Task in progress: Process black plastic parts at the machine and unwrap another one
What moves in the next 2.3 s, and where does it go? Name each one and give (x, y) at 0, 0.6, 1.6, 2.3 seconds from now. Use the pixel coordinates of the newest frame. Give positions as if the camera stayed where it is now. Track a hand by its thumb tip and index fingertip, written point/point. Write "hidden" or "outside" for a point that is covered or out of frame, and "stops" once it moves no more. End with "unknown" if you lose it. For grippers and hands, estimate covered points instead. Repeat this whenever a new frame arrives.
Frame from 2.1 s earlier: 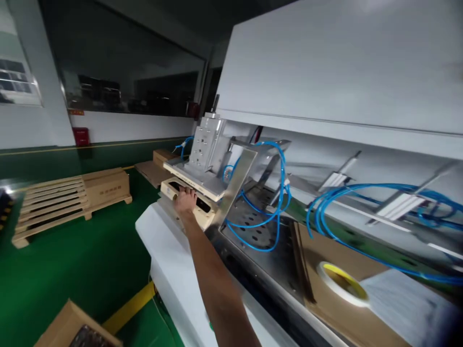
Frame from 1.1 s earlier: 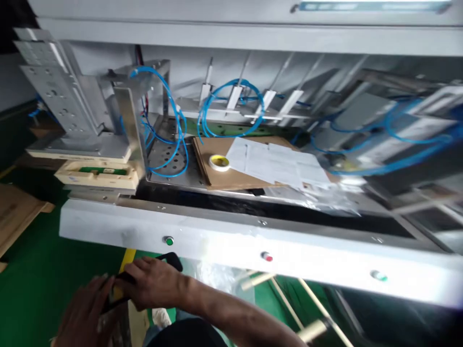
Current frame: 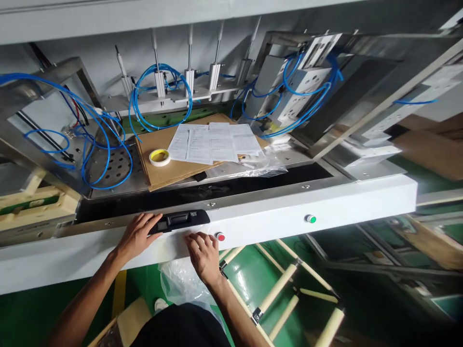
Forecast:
left hand: (160, 229)/(162, 214) (143, 230)/(144, 235) (147, 226)/(150, 226) (163, 233)/(168, 219)
right hand: (190, 240)/(182, 233) (189, 226)/(186, 219) (176, 222)/(170, 210) (174, 233)/(165, 220)

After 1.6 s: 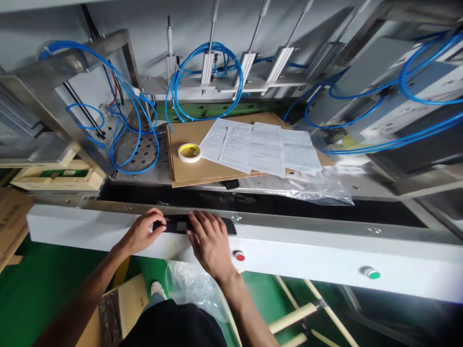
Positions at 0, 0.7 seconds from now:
black plastic handle part: (192, 225) (200, 231)
left hand: (162, 224)/(164, 225) (176, 235)/(184, 222)
right hand: (192, 229)/(188, 215) (188, 239)/(181, 224)

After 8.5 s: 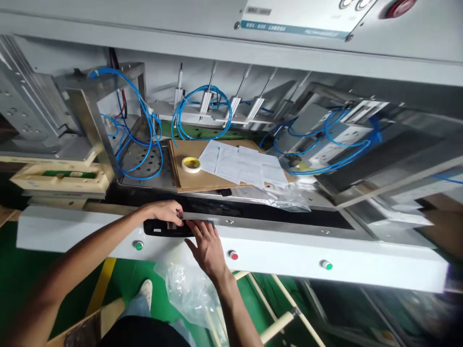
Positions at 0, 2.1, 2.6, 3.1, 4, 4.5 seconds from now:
black plastic handle part: (174, 228) (65, 179) (65, 158) (64, 162) (62, 169) hidden
left hand: (181, 226)/(181, 221) (82, 237)/(90, 235) (89, 234)/(97, 234) (78, 214)/(83, 207) (120, 259)/(123, 247) (141, 273)/(135, 253)
right hand: (186, 236)/(182, 217) (87, 186)/(86, 170) (76, 160)/(85, 152) unknown

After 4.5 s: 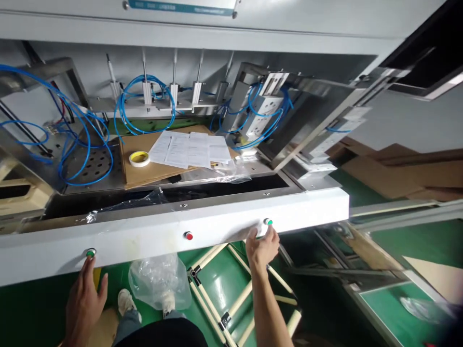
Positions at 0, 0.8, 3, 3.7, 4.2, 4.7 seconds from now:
left hand: (104, 273)/(92, 255) (113, 233)/(107, 220) unknown
right hand: (252, 227)/(265, 223) (185, 221)/(186, 209) unknown

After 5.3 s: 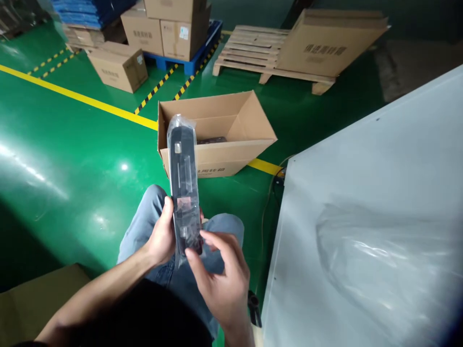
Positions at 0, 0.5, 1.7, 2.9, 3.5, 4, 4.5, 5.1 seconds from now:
black plastic handle part: (184, 188) (178, 178) (169, 181) (188, 240) (195, 246) (200, 250) (196, 245) (184, 218)
clear plastic bag: (184, 186) (178, 176) (168, 180) (200, 251) (200, 271) (211, 267) (210, 261) (206, 232)
left hand: (171, 190)/(197, 204) (166, 200)/(191, 207) unknown
right hand: (194, 241)/(201, 229) (194, 233)/(195, 224) (203, 228)/(199, 226) (232, 214)/(227, 221) (260, 209)/(246, 215) (279, 220)/(259, 222) (262, 227)/(250, 220) (275, 230)/(262, 217)

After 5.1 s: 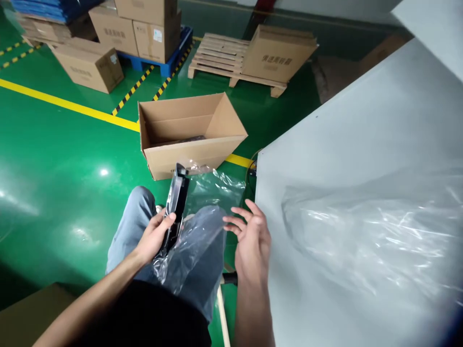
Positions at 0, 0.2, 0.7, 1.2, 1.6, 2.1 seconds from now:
black plastic handle part: (174, 212) (163, 199) (158, 195) (159, 208) (164, 207) (159, 201)
clear plastic bag: (195, 222) (183, 198) (181, 195) (189, 213) (182, 210) (170, 198)
left hand: (176, 210)/(178, 220) (168, 198)/(169, 202) (161, 189)/(161, 207) (161, 194)/(173, 196) (177, 215)/(171, 207) (169, 195)/(164, 200)
right hand: (251, 209)/(240, 201) (187, 230)/(185, 225) (183, 240)/(183, 243) (209, 240)/(206, 233) (229, 233)/(231, 223) (173, 236)/(164, 232)

